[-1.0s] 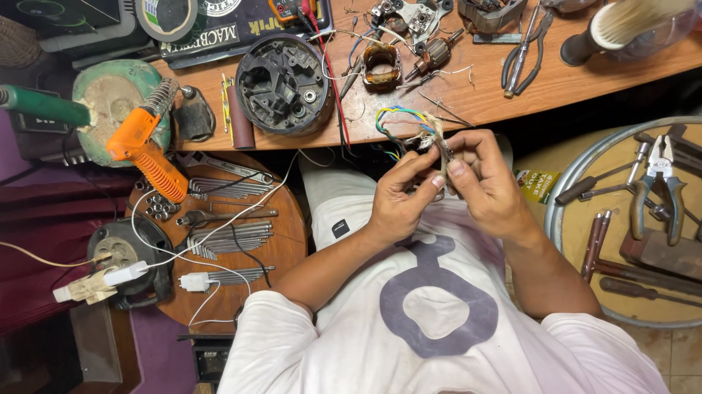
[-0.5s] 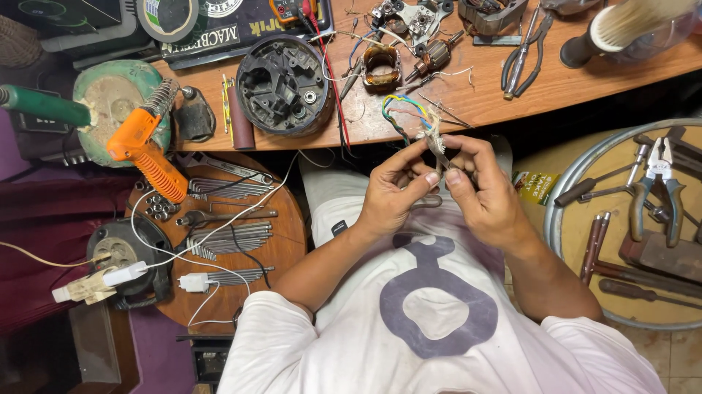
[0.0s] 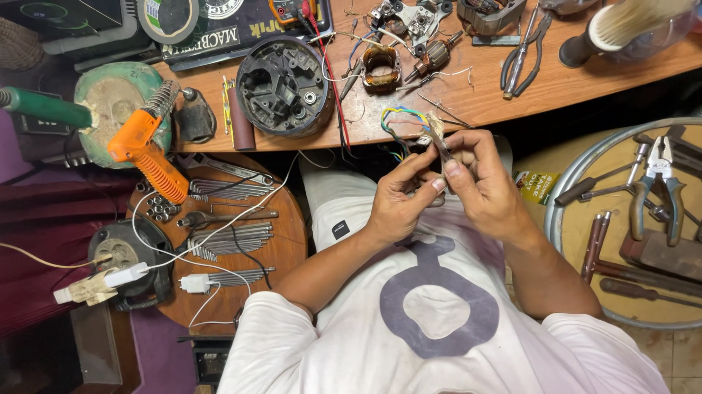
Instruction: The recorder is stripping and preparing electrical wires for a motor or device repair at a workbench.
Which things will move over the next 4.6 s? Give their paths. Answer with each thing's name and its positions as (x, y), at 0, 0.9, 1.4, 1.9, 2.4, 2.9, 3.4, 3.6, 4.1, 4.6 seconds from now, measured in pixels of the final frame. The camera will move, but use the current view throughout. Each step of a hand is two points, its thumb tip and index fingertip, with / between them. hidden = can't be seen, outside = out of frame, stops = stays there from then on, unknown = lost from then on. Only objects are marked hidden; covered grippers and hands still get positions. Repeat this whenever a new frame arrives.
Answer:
knife with dark red handle: (450, 166) (450, 168) (471, 180) (449, 175) (446, 168) (458, 174) (448, 169) (450, 164) (477, 157) (478, 150)
left hand: (444, 184)/(438, 148) (440, 180)/(438, 149) (441, 182)/(440, 149) (432, 167)/(424, 130) (433, 172)/(427, 137) (441, 171)/(432, 128) (439, 172)/(431, 137) (443, 178)/(435, 141) (440, 179)/(431, 138) (444, 179)/(439, 138)
right hand: (446, 162)/(440, 138) (452, 165)/(445, 138) (475, 149)/(461, 138) (448, 171)/(444, 139) (440, 166)/(436, 139) (459, 153)/(447, 138) (441, 162)/(437, 136) (444, 160)/(441, 139) (442, 157)/(447, 139) (460, 136)/(455, 142)

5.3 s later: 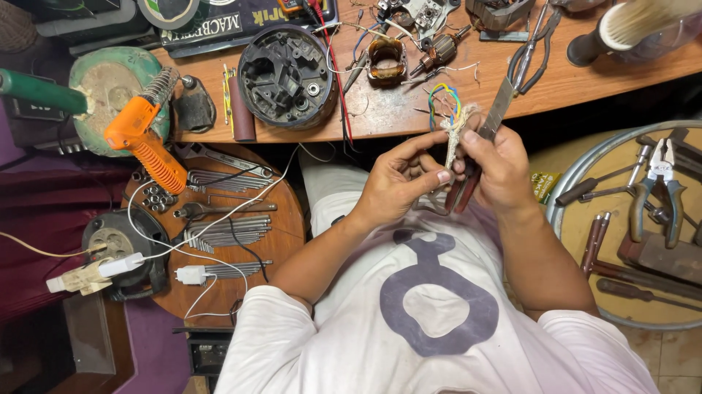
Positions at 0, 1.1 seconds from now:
frayed cable with colored wires: (453, 131) (439, 125)
knife with dark red handle: (480, 147) (450, 166)
left hand: (448, 177)/(446, 134) (437, 167)/(428, 126)
right hand: (467, 130)/(463, 137) (448, 162)/(446, 133)

